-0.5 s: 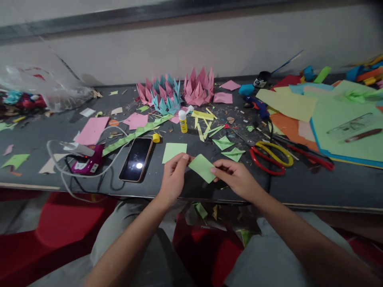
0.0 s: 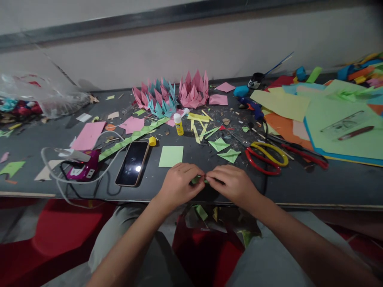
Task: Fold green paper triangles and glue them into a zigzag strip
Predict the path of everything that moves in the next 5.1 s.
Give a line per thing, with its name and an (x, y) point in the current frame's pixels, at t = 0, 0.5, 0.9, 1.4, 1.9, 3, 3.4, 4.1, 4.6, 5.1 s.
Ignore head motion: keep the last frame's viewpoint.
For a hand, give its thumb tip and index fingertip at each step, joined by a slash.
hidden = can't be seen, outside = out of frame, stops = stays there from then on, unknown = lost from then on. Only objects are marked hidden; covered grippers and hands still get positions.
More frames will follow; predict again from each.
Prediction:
light green paper square: (202, 180) (204, 181) (213, 173) (212, 181) (206, 174) (200, 176) (205, 182) stops
left hand: (201, 178)/(204, 179) (200, 178)/(202, 180) (188, 166)/(190, 164) (209, 179)/(211, 180) (198, 172)/(201, 172) (211, 185)/(205, 187) (210, 190)/(208, 193) (196, 177)/(196, 180) (197, 177)/(198, 177) (194, 174)/(195, 176)
right hand: (209, 177)/(207, 180) (210, 177)/(210, 182) (222, 170)/(219, 174) (218, 175)/(214, 178) (221, 168)/(220, 167) (209, 181)/(205, 177) (213, 176)/(210, 179) (214, 175)/(217, 178) (212, 171)/(215, 173) (214, 174)/(211, 175)

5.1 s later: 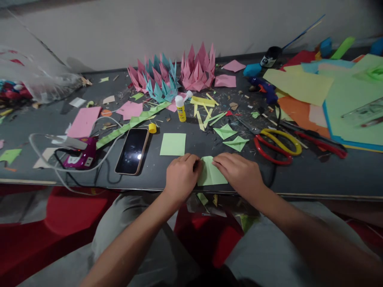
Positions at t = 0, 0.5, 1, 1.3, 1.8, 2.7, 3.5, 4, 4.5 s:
left hand: (197, 163)/(197, 165) (205, 169)/(206, 166) (207, 170)/(207, 166) (205, 171)/(207, 167) (205, 171)/(207, 168) (206, 172)/(209, 169) (210, 170)/(211, 165) stops
right hand: (218, 163)/(215, 164) (217, 170)/(209, 167) (218, 171)/(210, 169) (219, 170)/(212, 170) (219, 171)/(212, 170) (218, 171)/(212, 170) (217, 170)/(210, 169) (222, 173)/(227, 180) (217, 166)/(209, 158)

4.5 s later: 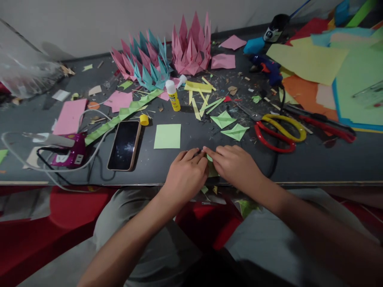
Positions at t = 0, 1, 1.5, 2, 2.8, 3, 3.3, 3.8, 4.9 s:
left hand: (205, 165)/(206, 160) (205, 179)/(203, 165) (210, 183)/(208, 177) (210, 171)/(210, 169) (208, 173)/(206, 167) (209, 174)/(206, 167) (210, 174)/(206, 167) (209, 180)/(207, 181) (215, 191)/(211, 176)
right hand: (214, 157)/(205, 149) (213, 157)/(203, 148) (215, 184)/(210, 175) (230, 172)/(221, 172) (219, 170)/(222, 172) (218, 166)/(222, 171) (218, 164)/(222, 169) (218, 163)/(222, 169) (218, 168)/(225, 166)

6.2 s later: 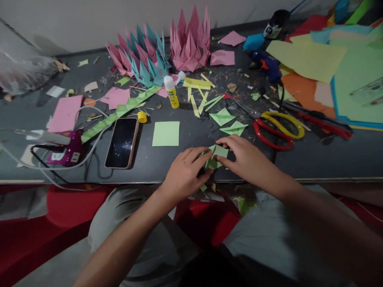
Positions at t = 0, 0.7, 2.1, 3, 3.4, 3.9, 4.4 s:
light green paper square: (215, 156) (212, 159) (209, 163) (210, 162) (212, 163) stops
left hand: (210, 169)/(213, 154) (213, 166)/(209, 156) (210, 164)/(205, 151) (210, 165)/(205, 154) (211, 165)/(209, 162) (211, 165)/(208, 163) (212, 166)/(210, 159)
right hand: (218, 156)/(216, 145) (215, 151)/(215, 154) (220, 162)/(211, 160) (218, 163)/(210, 159) (218, 163)/(209, 158) (219, 163)/(209, 159) (218, 164)/(212, 157)

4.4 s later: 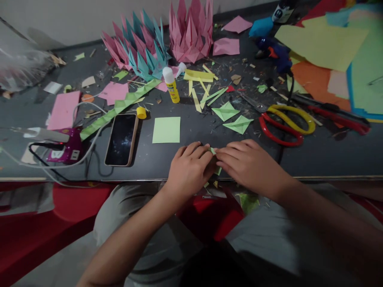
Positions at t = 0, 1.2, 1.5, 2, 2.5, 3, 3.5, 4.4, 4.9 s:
light green paper square: (215, 161) (213, 160) (213, 161) (211, 160) (212, 160) (212, 160) (212, 159) (205, 150) (219, 174)
left hand: (214, 163)/(212, 156) (213, 170)/(211, 156) (213, 170)/(211, 156) (201, 165)/(204, 159) (202, 167)/(206, 163) (201, 165)/(207, 162) (211, 168)/(207, 161) (210, 164)/(207, 165) (216, 166)/(211, 157)
right hand: (220, 161)/(214, 153) (219, 161)/(217, 156) (217, 165)/(215, 158) (216, 164)/(214, 159) (218, 161)/(215, 158) (218, 161)/(216, 158) (218, 160)/(216, 158) (217, 171)/(213, 159) (224, 160)/(214, 158)

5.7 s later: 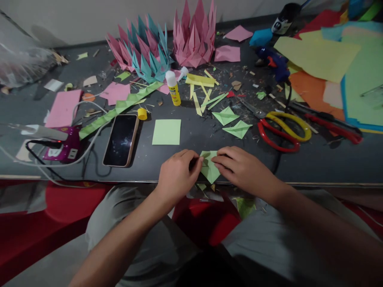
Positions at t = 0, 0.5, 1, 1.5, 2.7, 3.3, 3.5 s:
light green paper square: (209, 166) (208, 164) (211, 155) (212, 151) (217, 153) (219, 158) (221, 158)
left hand: (200, 159)/(197, 163) (199, 157)/(202, 156) (201, 153)/(199, 144) (203, 157)/(200, 135) (204, 155)/(204, 139) (204, 158)/(210, 154) (201, 158)/(212, 159)
right hand: (218, 165)/(211, 162) (211, 178)/(213, 171) (231, 168)/(222, 172) (229, 158)/(226, 155) (221, 146)/(218, 133) (236, 146)/(224, 152) (237, 149)/(225, 157)

